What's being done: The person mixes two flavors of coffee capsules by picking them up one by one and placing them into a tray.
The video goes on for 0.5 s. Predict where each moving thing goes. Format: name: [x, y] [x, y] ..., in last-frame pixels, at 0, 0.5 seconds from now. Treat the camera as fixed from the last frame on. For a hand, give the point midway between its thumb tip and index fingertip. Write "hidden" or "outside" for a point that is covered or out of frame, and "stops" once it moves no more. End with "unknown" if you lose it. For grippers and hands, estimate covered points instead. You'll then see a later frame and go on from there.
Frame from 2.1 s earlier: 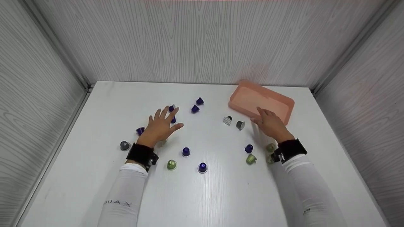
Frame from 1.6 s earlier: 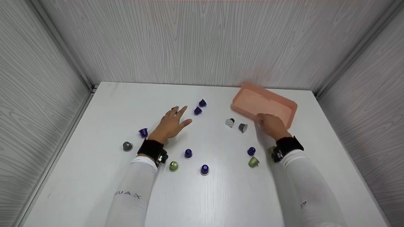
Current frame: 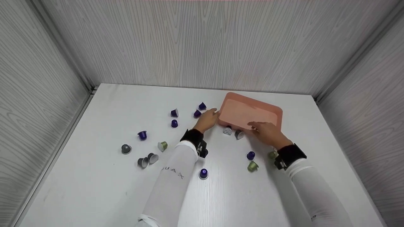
right hand: [246, 125] [269, 118]

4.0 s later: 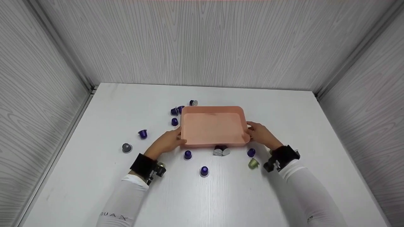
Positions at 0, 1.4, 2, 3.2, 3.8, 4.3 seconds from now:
right hand: [242, 123] [243, 127] [249, 127] [267, 134] [267, 135] [263, 130]

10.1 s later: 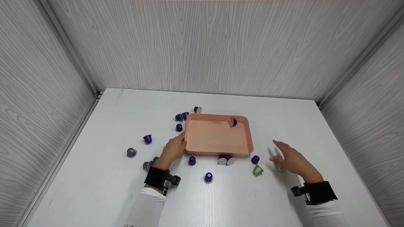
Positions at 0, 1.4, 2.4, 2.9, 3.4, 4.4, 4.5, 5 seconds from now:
green coffee capsule: hidden [278, 159] [277, 157] [276, 153] [269, 146] [247, 130] [245, 128] [237, 124]
right hand: [269, 146] [273, 155] [273, 152] [271, 150] [263, 144] [241, 127] [239, 125] [233, 121]

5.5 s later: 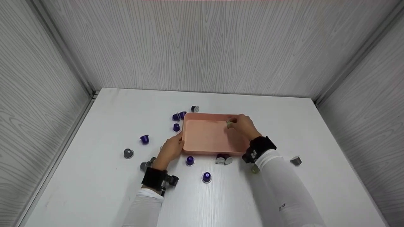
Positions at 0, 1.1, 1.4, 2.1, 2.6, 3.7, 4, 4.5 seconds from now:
right hand: [224, 121] [228, 120] [229, 119] [232, 124] [243, 130] [247, 146] [246, 150] [246, 156]

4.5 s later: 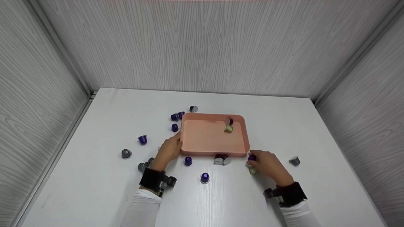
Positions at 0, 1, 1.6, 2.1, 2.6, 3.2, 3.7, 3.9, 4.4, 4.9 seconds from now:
purple coffee capsule: [252, 158] [253, 157] [255, 155] [258, 147] [249, 137] [239, 131] [231, 130] [227, 130] [222, 134] [224, 134]
right hand: [245, 156] [248, 153] [250, 151] [253, 143] [245, 135] [234, 128] [227, 126] [224, 127] [220, 129] [223, 133]

